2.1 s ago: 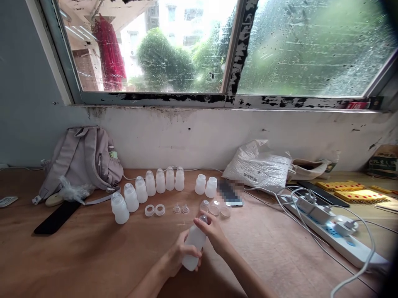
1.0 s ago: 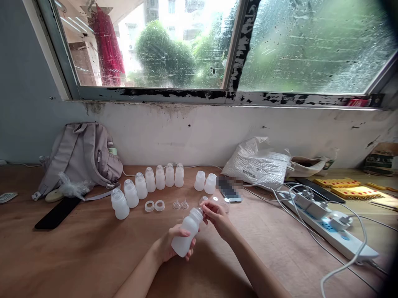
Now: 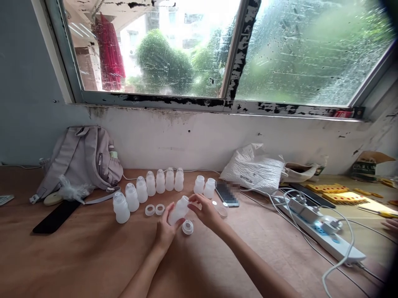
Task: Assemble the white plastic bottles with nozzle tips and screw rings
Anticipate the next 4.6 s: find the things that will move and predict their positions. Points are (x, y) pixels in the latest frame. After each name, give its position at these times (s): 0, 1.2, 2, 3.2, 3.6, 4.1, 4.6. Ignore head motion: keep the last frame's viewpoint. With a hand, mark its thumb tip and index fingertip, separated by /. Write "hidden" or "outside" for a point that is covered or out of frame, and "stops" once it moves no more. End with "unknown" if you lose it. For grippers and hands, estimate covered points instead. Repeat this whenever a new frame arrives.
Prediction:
white plastic bottle: (178, 211) (190, 183) stops
white screw ring: (188, 227) (168, 210) (173, 212) (166, 208) stops
clear nozzle tip: (188, 225) (176, 210) (182, 209) (193, 209) stops
left hand: (183, 218)/(174, 203) (171, 213)/(169, 204) (175, 215)/(172, 207) (169, 214)/(170, 204) (169, 214)/(170, 204) (169, 213)/(170, 202) (165, 209)/(165, 199)
right hand: (190, 203)/(189, 203) (180, 198)/(179, 196) (183, 210)/(184, 207) (194, 209)/(192, 204) (195, 209)/(193, 201) (190, 196)/(188, 187) (180, 179)/(181, 172)

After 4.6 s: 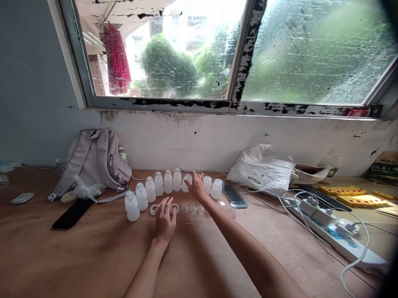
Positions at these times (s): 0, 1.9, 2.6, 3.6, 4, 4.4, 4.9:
white plastic bottle: (187, 184) (191, 224) (202, 234) (196, 242) stops
white screw ring: hidden (193, 207) (213, 225) (207, 222) (208, 222) (209, 223) (206, 221)
clear nozzle tip: hidden (194, 200) (217, 222) (211, 218) (212, 216) (213, 218) (210, 215)
left hand: (174, 208)/(174, 199) (195, 220)/(198, 221) (208, 244)/(206, 227) (195, 231)/(211, 241) (198, 230)/(211, 239) (200, 232)/(212, 242) (198, 230)/(210, 237)

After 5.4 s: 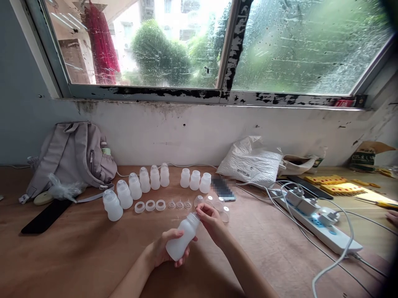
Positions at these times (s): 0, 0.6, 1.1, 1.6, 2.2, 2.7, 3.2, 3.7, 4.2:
white plastic bottle: (182, 238) (174, 226) (176, 214) (178, 179) (175, 177) stops
white screw ring: (193, 219) (193, 212) (188, 227) (188, 227) (188, 227) (188, 227) (184, 229) stops
clear nozzle tip: (197, 214) (196, 206) (188, 226) (188, 226) (188, 226) (188, 225) (185, 227) stops
left hand: (181, 229)/(195, 238) (176, 219)/(185, 222) (177, 222)/(174, 206) (164, 210)/(161, 199) (169, 217)/(173, 211) (189, 237)/(187, 220) (186, 237)/(188, 224) (186, 239)/(189, 226) (187, 237)/(185, 226)
right hand: (198, 210)/(199, 213) (202, 205)/(202, 197) (188, 216)/(187, 204) (184, 182)/(181, 180) (177, 173)/(178, 173) (178, 181)/(178, 180) (185, 227)/(187, 227) (184, 231)/(191, 233) (188, 222)/(192, 228)

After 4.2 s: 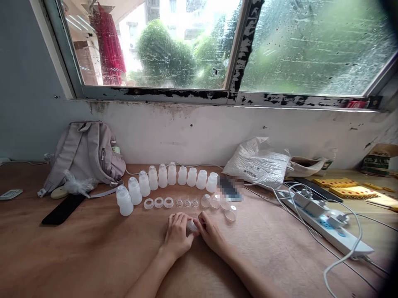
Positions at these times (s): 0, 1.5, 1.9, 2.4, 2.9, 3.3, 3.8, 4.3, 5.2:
white plastic bottle: (172, 175) (172, 175) (172, 175) (175, 192) (181, 219) (190, 225) (190, 243) (189, 238) (189, 233)
white screw ring: (192, 226) hidden hidden hidden (149, 214) stops
white screw ring: hidden hidden hidden hidden (183, 211) (195, 214) (198, 221) (199, 217) (197, 217)
clear nozzle tip: (194, 226) (182, 211) stops
clear dome cap: (172, 166) (172, 166) (175, 175) (178, 189) (183, 207) (197, 209) (202, 213) (203, 210) (203, 209)
left hand: (196, 233)/(194, 223) (163, 199)/(161, 187) (180, 167)/(178, 161) (176, 187)/(176, 179) (187, 223)/(178, 203) (197, 239)/(194, 223) (192, 247)/(203, 237) (192, 241)/(203, 234) (195, 243)/(196, 230)
right hand: (197, 219)/(201, 225) (203, 209)/(200, 207) (206, 206)/(203, 206) (205, 206)/(202, 207) (204, 207)/(201, 207) (197, 224)/(196, 209) (203, 217)/(198, 214) (205, 215)/(199, 209) (204, 215)/(198, 207)

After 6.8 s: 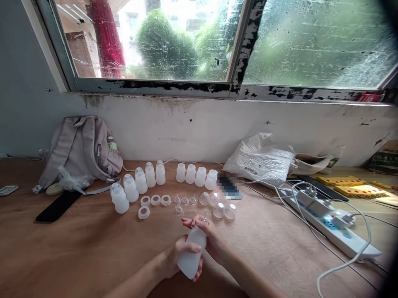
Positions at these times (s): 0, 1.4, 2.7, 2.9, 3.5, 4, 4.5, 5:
white plastic bottle: (192, 252) (173, 213) (170, 173) stops
white screw ring: (200, 228) (196, 220) (194, 221) (194, 221) (194, 221) (182, 224) (180, 225) (168, 217)
clear nozzle tip: (203, 220) (198, 218) (194, 220) (194, 220) (194, 220) (184, 222) (182, 224) (188, 210)
left hand: (200, 247)/(205, 249) (175, 212)/(177, 204) (169, 208)/(166, 197) (169, 208)/(166, 197) (169, 210)/(169, 198) (179, 226)/(183, 211) (184, 233)/(182, 223) (171, 225)/(169, 213)
right hand: (196, 220)/(195, 227) (199, 214)/(197, 214) (175, 168)/(173, 168) (175, 167)/(173, 168) (182, 190)/(185, 189) (184, 221)/(184, 220) (185, 220)/(186, 224) (190, 211)/(190, 206)

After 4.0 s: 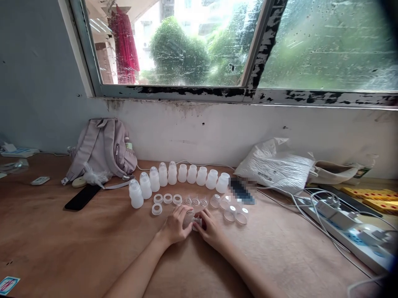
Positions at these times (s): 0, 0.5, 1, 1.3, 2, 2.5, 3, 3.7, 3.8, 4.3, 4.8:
white plastic bottle: (172, 174) (172, 174) (172, 174) (172, 174) (172, 174) (172, 174) (172, 174) (179, 207) (187, 216) (196, 240) (189, 245)
white screw ring: (195, 223) (192, 223) (181, 215) (173, 212) (168, 209) stops
clear nozzle tip: (197, 221) (195, 222) (200, 210) stops
clear dome cap: (172, 165) (172, 165) (172, 165) (172, 165) (172, 165) (172, 165) (172, 165) (190, 199) (198, 210) (213, 219) (229, 203)
left hand: (191, 224)/(196, 210) (196, 232)/(194, 222) (183, 223)/(181, 211) (175, 217)/(171, 209) (169, 211)/(170, 196) (170, 209)/(171, 197) (171, 207)/(175, 201) (183, 213)/(176, 196) (190, 223)/(187, 207) (206, 245)/(204, 240) (195, 240)/(205, 244)
right hand: (196, 221)/(196, 220) (197, 219)/(198, 223) (202, 212)/(201, 207) (202, 212)/(201, 206) (203, 211)/(202, 214) (204, 211)/(202, 213) (182, 174)/(179, 163) (188, 199)/(189, 193) (194, 211)/(195, 208) (210, 211)/(214, 224) (223, 199)/(227, 193)

